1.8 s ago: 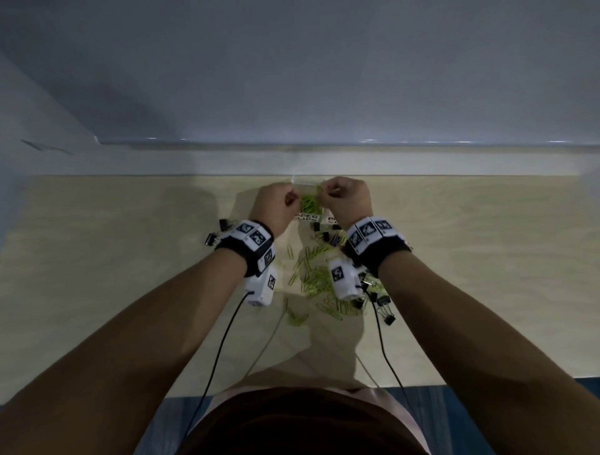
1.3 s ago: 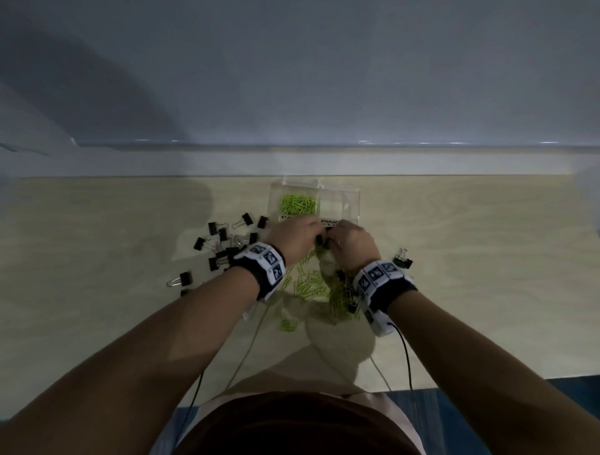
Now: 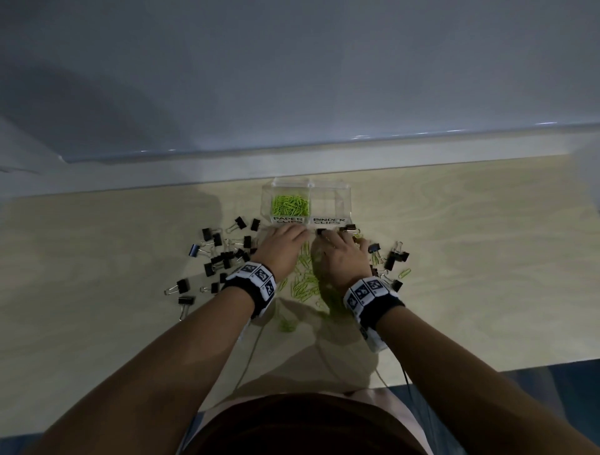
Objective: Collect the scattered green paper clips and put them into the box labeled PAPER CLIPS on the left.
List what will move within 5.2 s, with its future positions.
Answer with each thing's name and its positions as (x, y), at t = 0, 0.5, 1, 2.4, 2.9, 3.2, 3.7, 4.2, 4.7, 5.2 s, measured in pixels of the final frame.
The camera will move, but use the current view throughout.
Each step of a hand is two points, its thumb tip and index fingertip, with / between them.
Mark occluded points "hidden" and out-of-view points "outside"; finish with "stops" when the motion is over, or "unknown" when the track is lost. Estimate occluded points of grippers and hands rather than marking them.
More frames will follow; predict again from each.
bunch of green paper clips: hidden hidden (309, 288) (285, 272) (281, 191) hidden hidden hidden hidden hidden
bunch of green paper clips: hidden hidden hidden (318, 258) (307, 189) hidden hidden hidden hidden hidden
black binder clip: hidden hidden hidden hidden hidden hidden (330, 257) (328, 261) (333, 271) (281, 261)
left hand: (292, 247)/(309, 227) (265, 256)/(272, 242) (291, 285)/(308, 265) (283, 271)/(287, 264) (285, 194)/(287, 189) (302, 213)/(307, 198) (339, 260)/(328, 252) (332, 269)/(329, 250) (335, 279)/(335, 256) (285, 268)/(280, 253)
right hand: (320, 259)/(319, 238) (317, 251)/(318, 246) (360, 254)/(354, 249) (320, 263)/(320, 258) (312, 193)/(308, 187) (361, 241)/(348, 238) (368, 247)/(355, 234) (340, 262)/(332, 249) (342, 267)/(341, 271) (369, 260)/(368, 266)

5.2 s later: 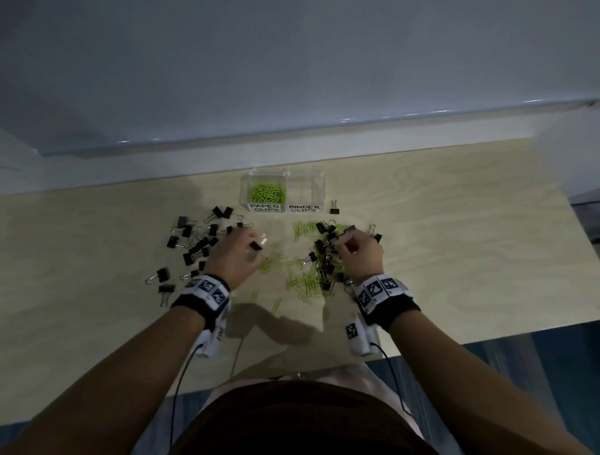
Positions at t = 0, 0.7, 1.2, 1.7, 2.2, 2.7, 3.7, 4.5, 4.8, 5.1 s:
bunch of green paper clips: hidden hidden hidden hidden hidden hidden (266, 264) (273, 242) (260, 181) hidden
bunch of green paper clips: hidden hidden hidden hidden hidden hidden (287, 270) (301, 239) (271, 180) hidden
black binder clip: (256, 246) (240, 246) (240, 246) (240, 246) (240, 246) hidden hidden hidden hidden hidden
black binder clip: hidden (320, 245) (261, 233) (257, 230) (257, 230) (257, 230) hidden hidden hidden hidden
black binder clip: hidden hidden hidden hidden (311, 271) (287, 245) (256, 230) stops
black binder clip: hidden hidden hidden (328, 284) (383, 267) hidden hidden hidden hidden hidden
left hand: (261, 252)/(255, 239) (314, 258)/(317, 249) (266, 237)/(265, 227) (311, 283)/(312, 279) (314, 275)/(307, 267) (289, 250)/(283, 247) (271, 281)/(264, 244) (272, 242)/(275, 240) (260, 185)/(262, 186) (250, 186)/(257, 176)
right hand: (341, 242)/(340, 246) (331, 270)/(332, 266) (372, 254)/(374, 252) (328, 294)/(331, 284) (373, 270)/(379, 265) (347, 278)/(353, 270) (286, 284)/(288, 252) (305, 244)/(300, 241) (270, 182)/(270, 179) (283, 189)/(273, 183)

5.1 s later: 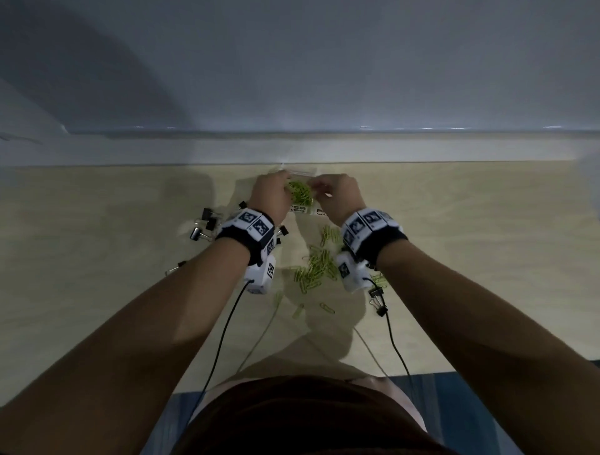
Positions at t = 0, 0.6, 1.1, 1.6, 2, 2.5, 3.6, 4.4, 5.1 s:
bunch of green paper clips: (316, 268) (315, 271) (309, 252) (297, 183) hidden hidden hidden hidden hidden
left hand: (284, 185)/(292, 175) (314, 282)/(308, 261) (295, 258)/(294, 258) (290, 188)/(288, 188) (296, 208)/(295, 212) (348, 265)/(357, 253) (350, 251)/(356, 239) (302, 240)/(305, 232) (359, 224)/(363, 210)
right hand: (318, 192)/(309, 185) (323, 280)/(312, 248) (327, 255)/(323, 255) (306, 185)/(301, 177) (348, 219)/(337, 211) (358, 275)/(356, 268) (367, 263)/(364, 250) (386, 254)/(388, 251) (404, 242)/(402, 240)

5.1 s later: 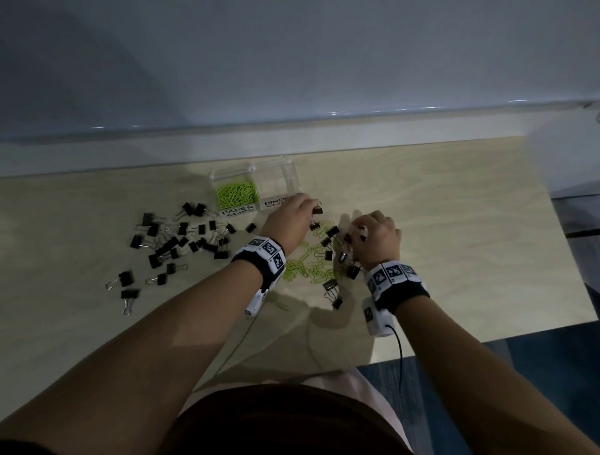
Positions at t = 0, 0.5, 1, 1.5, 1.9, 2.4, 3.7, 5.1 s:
bunch of green paper clips: hidden hidden (296, 269) (296, 269) (291, 274) (283, 231) hidden hidden
bunch of green paper clips: hidden hidden hidden hidden hidden (271, 283) (271, 283) (226, 185)
left hand: (308, 217)/(313, 202) (316, 215)/(319, 211) (298, 241)/(310, 227) (281, 257)/(286, 242) (290, 278)/(286, 266) (261, 256)/(262, 256) (262, 298)/(254, 267) (219, 190)/(221, 195)
right hand: (355, 231)/(354, 229) (338, 237)/(339, 236) (327, 240)/(321, 231) (304, 259)/(293, 243) (300, 275)/(294, 262) (284, 237)/(282, 234) (314, 292)/(316, 268) (241, 178)/(236, 182)

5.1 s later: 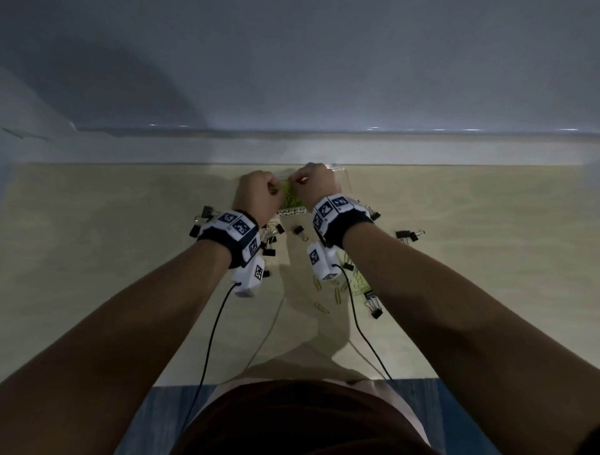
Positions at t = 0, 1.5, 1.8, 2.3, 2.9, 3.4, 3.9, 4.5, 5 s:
bunch of green paper clips: hidden hidden hidden (368, 285) (368, 285) (368, 285) (368, 285) (337, 273) (337, 274)
black binder clip: hidden (374, 294) (366, 272) (355, 239) (344, 226) stops
black binder clip: hidden hidden (394, 284) (446, 289) hidden hidden hidden hidden hidden
left hand: (278, 190)/(279, 195) (371, 283)/(377, 276) (369, 308)/(384, 299) (358, 248)/(363, 232) (403, 268)/(417, 255) (391, 264)/(395, 259) (320, 294)/(326, 254) (335, 278)/(333, 256) (337, 280)/(335, 259)
right hand: (298, 182)/(292, 185) (417, 272)/(411, 268) (392, 294)/(388, 280) (439, 288)/(443, 286) (422, 263)/(424, 263) (394, 271)/(401, 274) (367, 327)/(372, 299) (353, 279)/(350, 268) (346, 285)/(339, 267)

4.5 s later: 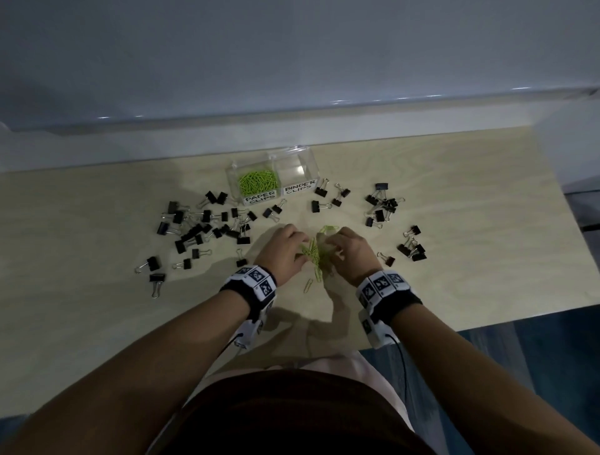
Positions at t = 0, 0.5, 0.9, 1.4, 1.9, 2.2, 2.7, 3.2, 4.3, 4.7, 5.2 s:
bunch of green paper clips: (313, 252) (313, 254) (318, 251) (253, 174) hidden hidden hidden hidden hidden hidden hidden
left hand: (311, 258)/(308, 236) (314, 259)/(310, 240) (299, 244)/(299, 244) (241, 167)/(241, 170) (285, 253)/(296, 241) (302, 261)/(303, 257) (325, 262)/(316, 246) (307, 261)/(311, 248) (284, 226)/(288, 215) (309, 269)/(309, 267) (283, 240)/(287, 240)
right hand: (329, 256)/(325, 246) (324, 263)/(315, 247) (332, 249)/(326, 248) (260, 177)/(259, 173) (333, 249)/(305, 238) (334, 253)/(323, 245) (337, 257)/(334, 252) (337, 262)/(329, 249) (322, 214)/(322, 212) (333, 254)/(331, 249) (321, 233)/(317, 230)

